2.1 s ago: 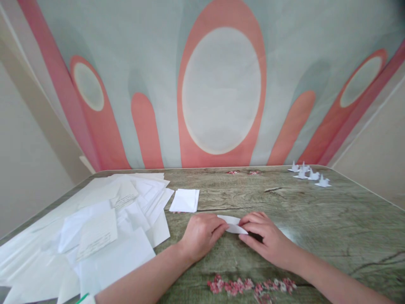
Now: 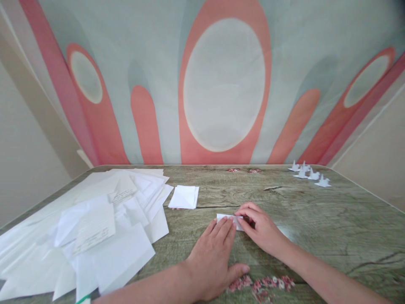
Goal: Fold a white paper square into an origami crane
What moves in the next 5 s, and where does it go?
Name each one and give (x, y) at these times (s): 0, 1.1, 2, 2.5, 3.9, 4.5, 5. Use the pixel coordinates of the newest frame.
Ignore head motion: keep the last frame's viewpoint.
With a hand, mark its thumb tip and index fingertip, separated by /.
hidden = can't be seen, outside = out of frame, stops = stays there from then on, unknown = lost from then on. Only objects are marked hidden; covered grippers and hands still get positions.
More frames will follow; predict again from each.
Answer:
small white origami paper square: (231, 222) (231, 223) (229, 215) stops
left hand: (250, 270)/(239, 227) (250, 269)/(239, 228) (234, 237)/(236, 218) (226, 234)/(231, 217) (231, 246)/(230, 226) (232, 245)/(234, 223) (223, 238)/(219, 224)
right hand: (241, 220)/(236, 219) (245, 220)/(237, 219) (241, 223)/(232, 220) (239, 228)/(226, 219) (253, 229)/(241, 224) (247, 231)/(234, 223) (246, 229)/(238, 226)

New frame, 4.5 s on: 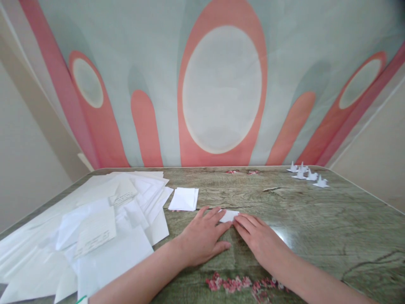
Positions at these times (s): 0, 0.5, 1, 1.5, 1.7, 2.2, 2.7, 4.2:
small white origami paper square: (227, 216) (227, 217) (228, 217) (228, 218) (233, 216) (233, 224) (231, 220) (229, 216)
left hand: (232, 246)/(234, 224) (222, 239)/(218, 226) (225, 248)/(218, 227) (230, 241)/(218, 229) (227, 235)/(221, 224) (226, 238)/(233, 227) (221, 230)/(227, 224) (219, 212)/(221, 208)
right hand: (246, 232)/(234, 224) (245, 230)/(238, 227) (247, 219)/(238, 219) (239, 225)/(237, 209) (241, 224)/(236, 211) (238, 241)/(238, 239) (250, 229)/(235, 226) (239, 214)/(241, 219)

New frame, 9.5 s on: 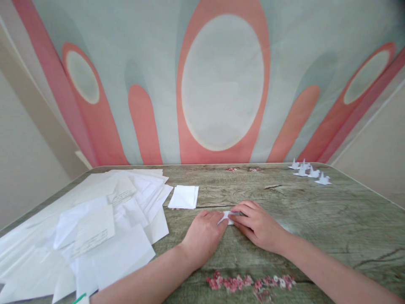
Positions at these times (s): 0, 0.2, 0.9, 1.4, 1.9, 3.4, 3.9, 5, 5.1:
left hand: (223, 230)/(229, 223) (222, 229)/(229, 224) (231, 238)/(228, 226) (234, 242)/(228, 223) (234, 243)/(227, 223) (218, 241)/(214, 234) (217, 232)/(215, 225) (220, 215)/(219, 203) (220, 215)/(220, 202)
right hand: (237, 224)/(228, 220) (237, 225)/(231, 223) (239, 231)/(230, 226) (246, 232)/(238, 230) (247, 225)/(233, 221) (243, 228)/(228, 223) (236, 230)/(230, 225) (238, 215)/(234, 208) (238, 215)/(234, 208)

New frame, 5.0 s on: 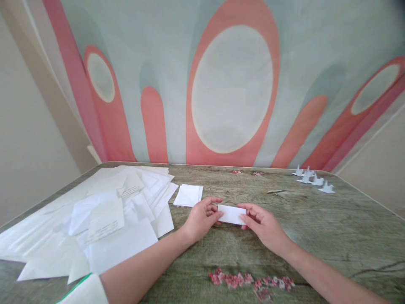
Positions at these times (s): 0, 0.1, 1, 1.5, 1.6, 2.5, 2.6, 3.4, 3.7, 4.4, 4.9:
small white origami paper square: (232, 215) (232, 214) (231, 217) (231, 214) (231, 214) (224, 231) (225, 236) (228, 214) (230, 220) stops
left hand: (224, 214)/(222, 203) (224, 214)/(224, 202) (226, 224)/(231, 206) (226, 223)/(229, 208) (227, 222)/(229, 208) (226, 215)/(225, 201) (228, 220)/(225, 200) (225, 215)/(223, 206) (225, 227)/(225, 214) (220, 218)/(223, 213) (222, 217)/(227, 217)
right hand: (242, 216)/(237, 209) (241, 216)/(238, 209) (244, 213)/(237, 210) (245, 221)/(237, 204) (245, 223)/(237, 204) (244, 224)/(235, 211) (240, 230)/(232, 213) (242, 218)/(244, 222) (242, 218)/(246, 225) (237, 213)/(237, 219) (236, 215)/(238, 219)

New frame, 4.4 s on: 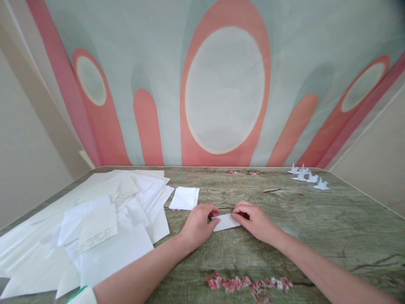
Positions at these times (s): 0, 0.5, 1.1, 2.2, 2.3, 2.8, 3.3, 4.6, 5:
right hand: (233, 215)/(234, 221) (233, 216)/(234, 220) (233, 217)/(231, 220) (234, 217)/(231, 219) (234, 217)/(231, 219) (234, 217)/(232, 220) (238, 215)/(232, 215) (241, 237)/(239, 237) (236, 236)/(231, 233)

